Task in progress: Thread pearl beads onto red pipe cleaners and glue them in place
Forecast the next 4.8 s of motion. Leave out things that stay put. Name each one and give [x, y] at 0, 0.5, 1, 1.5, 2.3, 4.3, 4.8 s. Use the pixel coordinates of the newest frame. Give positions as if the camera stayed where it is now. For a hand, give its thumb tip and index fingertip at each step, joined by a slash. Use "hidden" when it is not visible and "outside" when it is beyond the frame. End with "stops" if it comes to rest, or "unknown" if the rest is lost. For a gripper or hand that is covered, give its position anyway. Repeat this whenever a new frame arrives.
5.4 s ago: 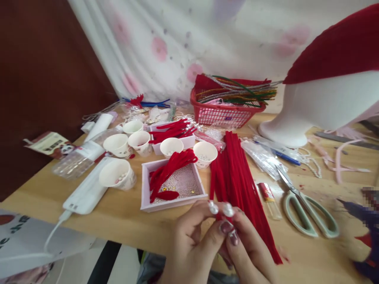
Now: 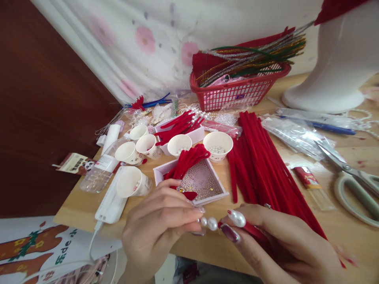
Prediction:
red pipe cleaner with pearl beads: [228, 225] [231, 225] [229, 218] [227, 221] [231, 220] [241, 252] [241, 236]
left hand: [204, 219]/[208, 218] [203, 220]/[211, 220] [199, 217]/[202, 214] [195, 210]/[200, 216] [198, 212]/[205, 217] [201, 228]/[214, 243] [203, 227]/[207, 242]
right hand: [228, 226]/[218, 219] [232, 224]/[226, 219] [224, 221]/[216, 216] [222, 226]/[214, 224] [221, 224]/[212, 220] unknown

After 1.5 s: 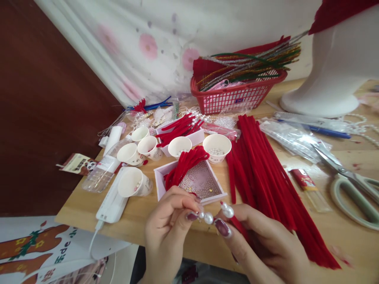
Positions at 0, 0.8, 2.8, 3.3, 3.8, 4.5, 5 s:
red pipe cleaner with pearl beads: [224, 219] [227, 217] [236, 247] [236, 232] [246, 223] [240, 237] [240, 241]
left hand: [194, 208]/[199, 214] [196, 210]/[203, 216] [198, 224]/[211, 239] [200, 223]/[205, 238] [180, 217]/[181, 229] [216, 246]/[209, 242] [214, 264]/[195, 242]

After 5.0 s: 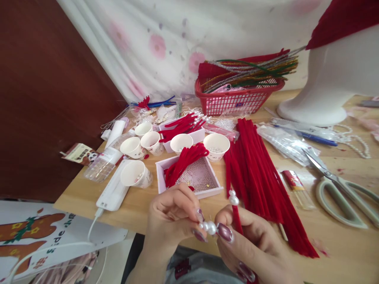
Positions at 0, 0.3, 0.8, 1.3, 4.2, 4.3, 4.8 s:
red pipe cleaner with pearl beads: [233, 219] [233, 219] [238, 214] [237, 215] [212, 214] [212, 214] [214, 216]
left hand: [211, 235]/[195, 220] [209, 233]/[195, 221] [203, 205]/[196, 211] [195, 206]/[191, 196] [191, 206]/[193, 204] [191, 205]/[194, 204] [192, 207]/[195, 208]
right hand: [217, 222]/[214, 239] [219, 219]/[214, 237] [222, 209]/[216, 224] [221, 210]/[215, 224] unknown

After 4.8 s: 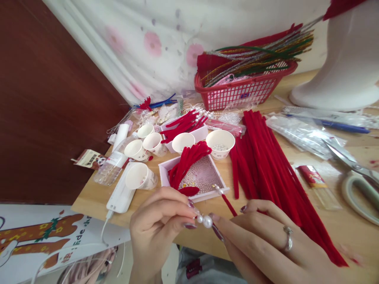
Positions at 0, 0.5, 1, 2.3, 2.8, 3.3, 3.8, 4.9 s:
red pipe cleaner with pearl beads: [217, 223] [217, 225] [219, 222] [294, 275] [259, 214] [254, 212] [252, 216] [253, 218]
left hand: [193, 213]/[197, 213] [195, 218]/[198, 218] [192, 209]/[202, 216] [270, 229]/[274, 246] [251, 199]/[252, 205] [245, 194]/[245, 198] [239, 194]/[244, 202] [238, 195]/[248, 205]
right hand: [229, 231]/[209, 223] [233, 236]/[213, 228] [234, 232]/[213, 225] [304, 255]/[307, 269] outside outside unknown

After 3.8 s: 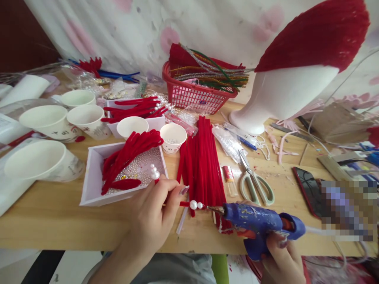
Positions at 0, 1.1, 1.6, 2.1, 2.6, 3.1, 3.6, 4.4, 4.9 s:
red pipe cleaner with pearl beads: [184, 204] [184, 205] [184, 205] [185, 206] [187, 208] [190, 207] [190, 207] [185, 205] [186, 191]
blue hot glue gun: hidden [258, 222] [258, 222] [258, 224] [258, 225] [254, 225] [254, 224] [298, 210] [311, 205]
left hand: [178, 184]/[181, 191] [178, 184]/[183, 194] [178, 184]/[182, 193] [181, 185]/[182, 193] [186, 190]/[184, 197] [193, 191]/[189, 197] [195, 193]/[190, 199] [187, 191]/[189, 201] [190, 182]/[187, 195]

